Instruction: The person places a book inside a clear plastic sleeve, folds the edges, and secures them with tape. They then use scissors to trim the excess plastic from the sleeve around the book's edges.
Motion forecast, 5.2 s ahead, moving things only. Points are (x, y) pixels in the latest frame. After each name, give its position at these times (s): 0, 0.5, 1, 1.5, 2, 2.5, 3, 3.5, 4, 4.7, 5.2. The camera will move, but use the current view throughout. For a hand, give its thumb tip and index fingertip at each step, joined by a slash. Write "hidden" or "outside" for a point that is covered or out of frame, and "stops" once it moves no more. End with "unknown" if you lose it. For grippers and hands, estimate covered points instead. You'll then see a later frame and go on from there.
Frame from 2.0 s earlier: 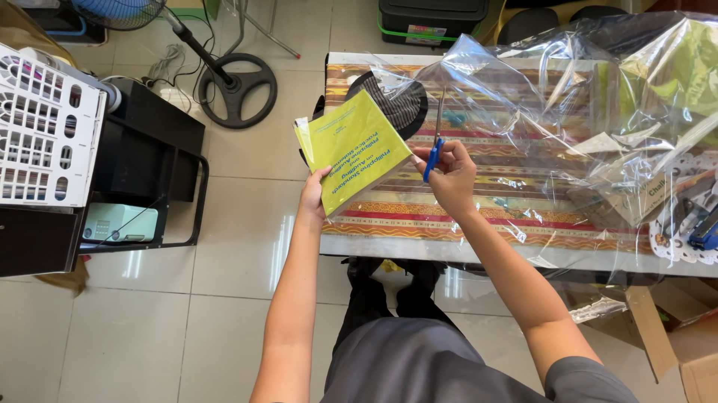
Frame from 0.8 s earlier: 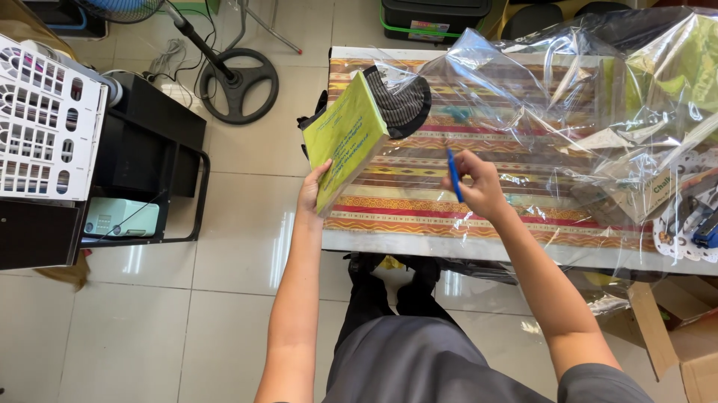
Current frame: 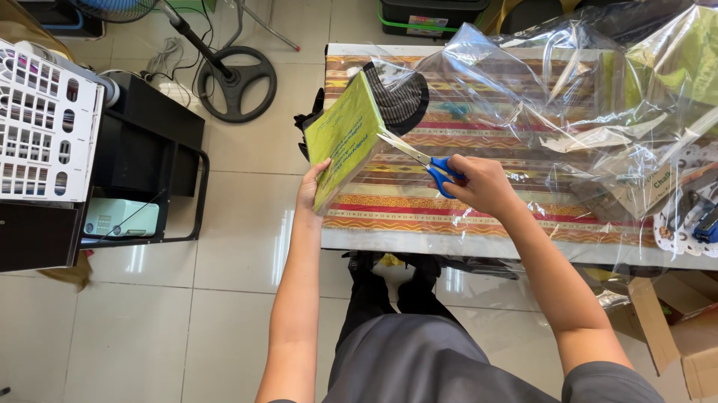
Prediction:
green book in clear plastic sleeve: (343, 139) (346, 140) (347, 142) (347, 142) (347, 140) (355, 145) (373, 191) (381, 181) (391, 138) (348, 160) (366, 132)
blue-handled scissors: (427, 162) (433, 159) (435, 157) (433, 157) (441, 150) (463, 128) (434, 128) (403, 145) (480, 110) (387, 153) (422, 133)
left hand: (325, 160)/(337, 156) (327, 160)/(338, 157) (329, 160)/(341, 157) (329, 160)/(342, 157) (328, 161)/(340, 157) (344, 178)/(331, 153) (362, 196)/(366, 172) (367, 172)/(362, 144) (322, 166)/(324, 158) (362, 145)/(378, 140) (345, 148)/(335, 139)
right hand: (441, 183)/(455, 173) (448, 179)/(461, 167) (446, 177)/(462, 168) (446, 177)/(463, 171) (444, 175)/(465, 170) (442, 149)/(443, 154) (417, 137)/(436, 132) (407, 157)/(416, 147) (458, 130)/(462, 132) (391, 170)/(407, 171) (405, 150)/(418, 145)

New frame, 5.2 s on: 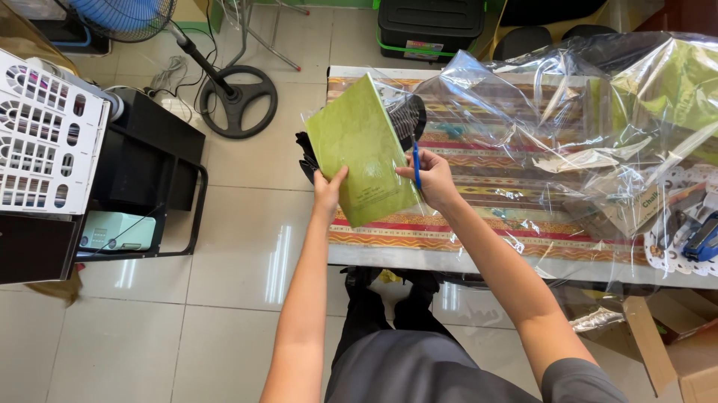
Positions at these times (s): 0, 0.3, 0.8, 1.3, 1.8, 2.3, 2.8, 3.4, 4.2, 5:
green book in clear plastic sleeve: (361, 152) (370, 162) (334, 129) (313, 127) (300, 122) (299, 119) (305, 118) stops
blue-handled scissors: (415, 154) (427, 150) (444, 145) (426, 174) (424, 185) stops
left hand: (341, 167)/(332, 157) (341, 180)/(347, 173) (320, 162)/(318, 147) (308, 163)/(297, 146) (297, 159)/(287, 143) stops
right hand: (399, 170)/(411, 166) (408, 165)/(422, 164) (438, 161)/(437, 174) (440, 192)/(433, 209) (437, 205)/(442, 219) (435, 205)/(445, 216) (436, 206)/(445, 217) (431, 208)/(440, 217) (434, 206)/(443, 215) (430, 205)/(435, 214)

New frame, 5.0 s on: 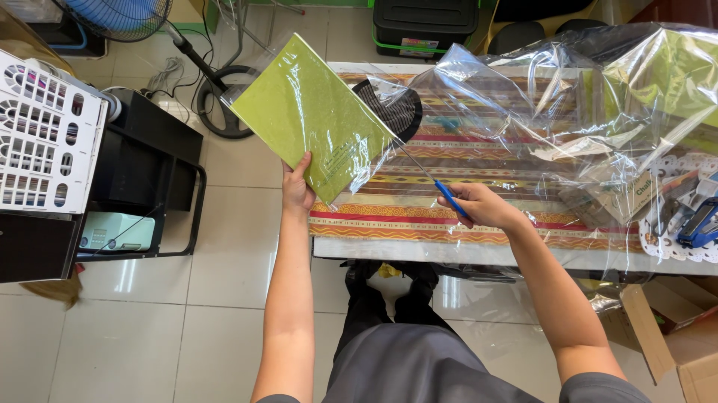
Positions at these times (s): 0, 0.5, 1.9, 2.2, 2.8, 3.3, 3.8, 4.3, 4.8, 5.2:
green book in clear plastic sleeve: (312, 118) (300, 117) (303, 118) (302, 119) (305, 117) (303, 118) (304, 118) (303, 118) (321, 119) (328, 120)
blue-handled scissors: (435, 181) (436, 183) (420, 181) (419, 183) (418, 186) (417, 189) (417, 189) (413, 192) (410, 203) (416, 205)
left hand: (307, 155)/(293, 139) (299, 156)/(303, 143) (304, 159)/(316, 146) (304, 159)/(318, 147) (306, 159)/(317, 145) (305, 159)/(316, 144) (306, 158)/(317, 145) (305, 158)/(316, 146) (316, 158)/(330, 148) (321, 158)/(335, 152)
right hand: (439, 200)/(444, 208) (453, 198)/(453, 216) (451, 187)/(446, 223) (451, 191)/(448, 225) (448, 193)/(448, 226) (448, 197)/(448, 230) (447, 197)/(448, 228) (441, 205)/(441, 232) (441, 217)/(440, 239) (447, 218)/(444, 238)

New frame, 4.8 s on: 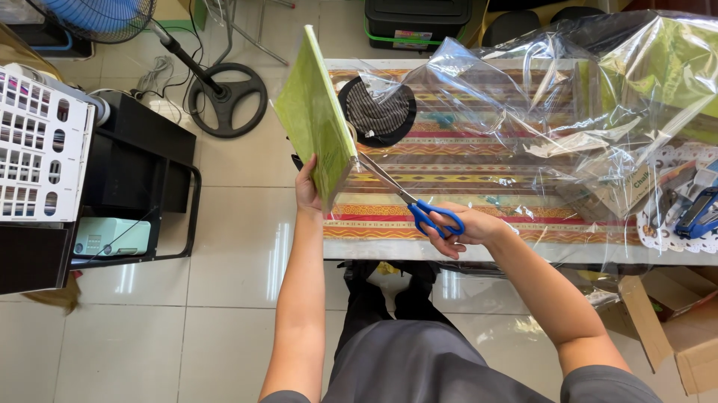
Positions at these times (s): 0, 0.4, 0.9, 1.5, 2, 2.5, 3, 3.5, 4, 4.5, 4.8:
green book in clear plastic sleeve: (315, 118) (322, 118) (334, 121) (349, 123) (356, 123) (359, 123) (356, 124) (355, 131) (363, 159) (383, 164) (388, 167)
blue-handled scissors: (407, 199) (413, 201) (420, 196) (425, 196) (425, 195) (420, 197) (430, 197) (438, 160) (442, 165) (450, 178) (450, 178)
left hand: (311, 157)/(325, 147) (316, 157)/(331, 150) (325, 155)/(341, 148) (333, 156)/(349, 149) (338, 156)/(356, 150) (338, 156)/(356, 151) (337, 157)/(354, 153) (335, 160)/(346, 153) (342, 178)/(336, 159) (378, 185)/(371, 165) (367, 170)/(373, 163)
right hand: (438, 213)/(438, 235) (445, 213)/(443, 233) (450, 207)/(449, 227) (457, 207)/(460, 224) (456, 206)/(459, 225) (455, 202)/(459, 223) (463, 204)/(467, 221) (444, 175)/(461, 174) (444, 164)/(450, 165) (379, 193)/(389, 167) (369, 186)/(375, 155)

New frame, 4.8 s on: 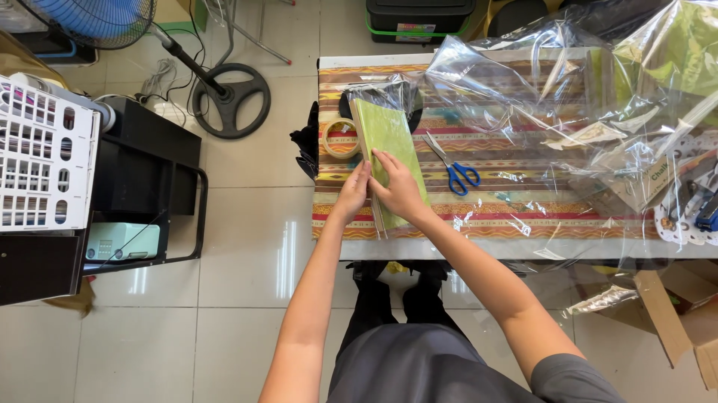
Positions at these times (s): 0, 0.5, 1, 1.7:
green book in clear plastic sleeve: (388, 160) (389, 177) (385, 189) (386, 192)
left hand: (367, 164)/(373, 157) (362, 189)/(360, 167) (352, 195)/(360, 169) (356, 197)/(366, 174)
right hand: (370, 180)/(375, 148) (392, 153)/(390, 138) (413, 122)/(403, 118) (391, 123)/(397, 119)

